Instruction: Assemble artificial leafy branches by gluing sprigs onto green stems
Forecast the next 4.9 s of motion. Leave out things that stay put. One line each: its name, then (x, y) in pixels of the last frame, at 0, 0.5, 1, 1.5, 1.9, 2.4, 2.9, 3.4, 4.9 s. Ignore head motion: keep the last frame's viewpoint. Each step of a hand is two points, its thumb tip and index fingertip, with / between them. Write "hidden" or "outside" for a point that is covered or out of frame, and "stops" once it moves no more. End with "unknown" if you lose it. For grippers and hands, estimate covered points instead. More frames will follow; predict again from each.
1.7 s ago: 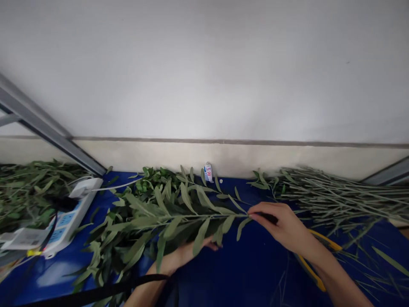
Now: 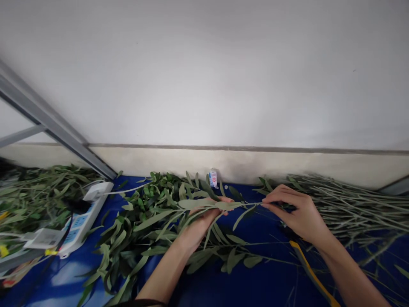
artificial olive leaf sprig: (198, 209) (202, 193) (202, 193) hidden hidden hidden hidden hidden hidden
artificial olive leaf sprig: (211, 247) (194, 243) (198, 217) (201, 195) (200, 194) (199, 194) (199, 195) (203, 194) hidden
artificial olive leaf sprig: (219, 256) (219, 256) (219, 256) (219, 256) (219, 256) (219, 256) (219, 256) (209, 253) (205, 194)
left hand: (225, 203)/(232, 204) (212, 254)/(222, 253) (209, 232)/(224, 227) (227, 198)/(227, 192) (224, 197)/(225, 195) (220, 195)/(218, 195) (217, 200)/(217, 195) (209, 260)/(220, 255) (221, 220)/(222, 232)
right hand: (266, 204)/(264, 205) (244, 206)/(239, 195) (249, 214)/(246, 216) (265, 207)/(263, 206) (260, 208)/(259, 203) (262, 207)/(269, 204) (263, 208)/(271, 205) (248, 206)/(248, 200) (260, 208)/(255, 205)

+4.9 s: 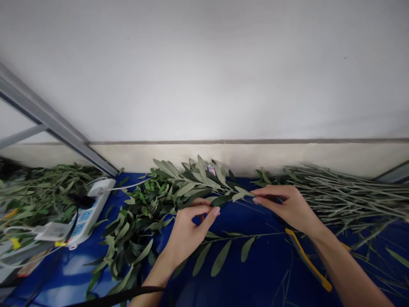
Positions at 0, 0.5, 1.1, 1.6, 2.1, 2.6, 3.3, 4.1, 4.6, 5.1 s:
artificial olive leaf sprig: (201, 185) (197, 193) (196, 194) (195, 198) (200, 189) (202, 190) (203, 183) (206, 190) stops
artificial olive leaf sprig: (208, 246) (208, 246) (208, 246) (208, 246) (208, 246) (208, 246) (208, 246) (203, 246) (194, 230) (181, 213)
left hand: (218, 210)/(219, 221) (210, 199)/(214, 211) (208, 198)/(209, 202) (210, 201)/(211, 204) (212, 199)/(210, 195) (221, 206)/(213, 197) (217, 202)/(212, 189) (200, 260)/(213, 243) (191, 237)/(200, 237) (171, 207)/(184, 199)
right hand: (255, 198)/(251, 196) (259, 202)/(255, 199) (259, 201)/(255, 200) (260, 201)/(257, 199) (257, 200)/(255, 198) (256, 200)/(252, 196) (256, 200)/(252, 199) (244, 208)/(240, 205) (241, 227)/(242, 231) (255, 220)/(252, 224)

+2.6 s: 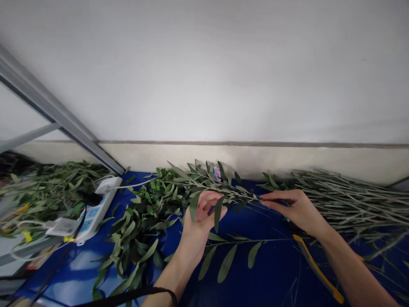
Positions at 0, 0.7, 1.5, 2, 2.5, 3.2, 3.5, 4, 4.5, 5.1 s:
artificial olive leaf sprig: (208, 191) (208, 184) (211, 191) (210, 191) (210, 191) (210, 191) (210, 191) (212, 187) (202, 164) (201, 185)
artificial olive leaf sprig: (214, 250) (214, 250) (209, 248) (201, 231) (189, 213) (112, 221) (74, 231) (89, 229) stops
left hand: (229, 208)/(220, 199) (225, 204)/(219, 190) (205, 262)/(219, 245) (197, 239)/(207, 238) (178, 207)/(190, 199) (146, 197)/(156, 186) (115, 205)/(121, 197) (213, 200)/(221, 189) (194, 184)/(206, 173) (190, 193)/(204, 184)
right hand: (263, 203)/(259, 199) (263, 203)/(258, 202) (251, 210)/(247, 208) (247, 230)/(248, 234) (263, 224)/(258, 228) (235, 192)/(230, 180) (251, 200)/(245, 193) (246, 202)/(243, 193) (250, 189)/(255, 196) (252, 198)/(246, 193)

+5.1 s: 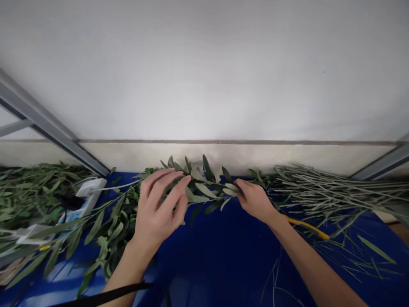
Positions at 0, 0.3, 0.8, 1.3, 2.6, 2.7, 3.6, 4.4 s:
yellow-handled wire cutters: (295, 226) (295, 226) (295, 226) (287, 226) (322, 186) (299, 187) (294, 174) (275, 212)
artificial olive leaf sprig: (192, 183) (176, 148) (174, 235) (180, 225) (167, 219) (165, 221) (162, 212) (172, 212)
left hand: (180, 189)/(193, 180) (162, 194)/(179, 182) (219, 233)/(233, 228) (236, 230)/(238, 220) (224, 199)/(234, 186) (222, 200)/(231, 188) (222, 211)/(229, 206) (237, 198)/(244, 193)
right hand: (240, 193)/(234, 189) (242, 182)/(231, 173) (238, 240)/(232, 224) (283, 231)/(290, 229) (296, 197)/(302, 195) (283, 194)/(291, 195) (285, 179)/(285, 171) (259, 215)/(257, 211)

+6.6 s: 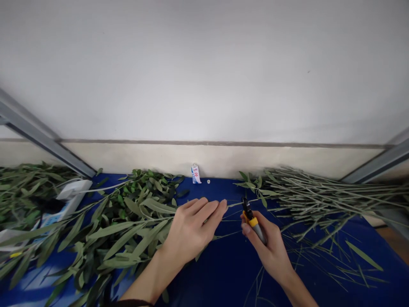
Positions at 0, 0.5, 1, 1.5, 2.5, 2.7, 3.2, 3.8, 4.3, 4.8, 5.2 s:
yellow-handled wire cutters: (252, 221) (253, 220) (263, 223) (299, 213) (251, 220) (251, 219) (246, 226) (248, 226) (287, 211) (263, 221) (249, 225)
artificial olive leaf sprig: hidden hidden hidden hidden hidden hidden hidden hidden hidden (171, 208) (155, 220)
artificial olive leaf sprig: hidden hidden hidden hidden (163, 226) (161, 222) (167, 226) (171, 229) (167, 198) (166, 190) (166, 190)
artificial olive leaf sprig: (150, 223) (153, 222) (161, 216) (157, 201) (164, 195) (164, 195) (164, 195) (164, 195) hidden hidden hidden
left hand: (220, 210)/(228, 205) (221, 209)/(228, 203) (230, 206)/(237, 203) (213, 203)/(215, 196) (209, 214)/(217, 217) (207, 212)/(216, 211) (223, 209)/(225, 208) (229, 212)/(231, 213) (212, 203)/(213, 198) (207, 217)/(214, 219) (208, 207)/(216, 207)
right hand: (244, 223)/(241, 223) (245, 223)/(242, 222) (250, 219)/(251, 226) (281, 207)/(282, 210) (241, 223)/(241, 228) (242, 225)/(242, 229) (238, 232)/(237, 237) (239, 228)/(242, 235) (274, 206)/(273, 210) (253, 226)/(250, 228) (241, 231)/(240, 235)

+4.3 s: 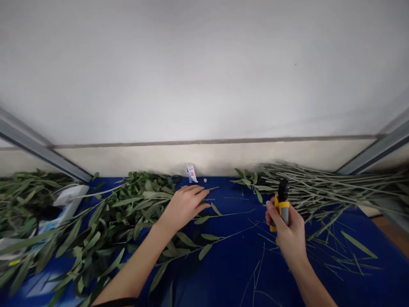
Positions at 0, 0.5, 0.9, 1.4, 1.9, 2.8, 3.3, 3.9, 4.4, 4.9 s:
yellow-handled wire cutters: (281, 206) (258, 216) (244, 221) (247, 219) (249, 218) (279, 208) (270, 208) (246, 225) (249, 223) (256, 219)
artificial olive leaf sprig: hidden (168, 209) (151, 222) (151, 228) (154, 227) (159, 213) (165, 211) hidden hidden hidden
artificial olive leaf sprig: (160, 200) (159, 191) stops
artificial olive leaf sprig: (176, 252) (176, 252) (176, 252) (176, 252) (176, 252) (176, 252) (162, 252) (145, 222) (150, 221) (151, 222)
left hand: (209, 202)/(209, 196) (203, 216)/(211, 218) (202, 206)/(211, 205) (208, 209)/(216, 208) (210, 212)/(218, 209) (207, 211)/(209, 208) (205, 235)/(211, 236) (201, 209)/(211, 201) (208, 213)/(221, 208) (212, 211)/(223, 208)
right hand: (268, 202)/(268, 205) (248, 222)/(246, 224) (237, 228)/(236, 232) (238, 225)/(235, 223) (240, 223)/(238, 224) (262, 205)/(264, 209) (256, 207)/(257, 211) (238, 230)/(233, 221) (239, 227)/(236, 223) (245, 216)/(251, 223)

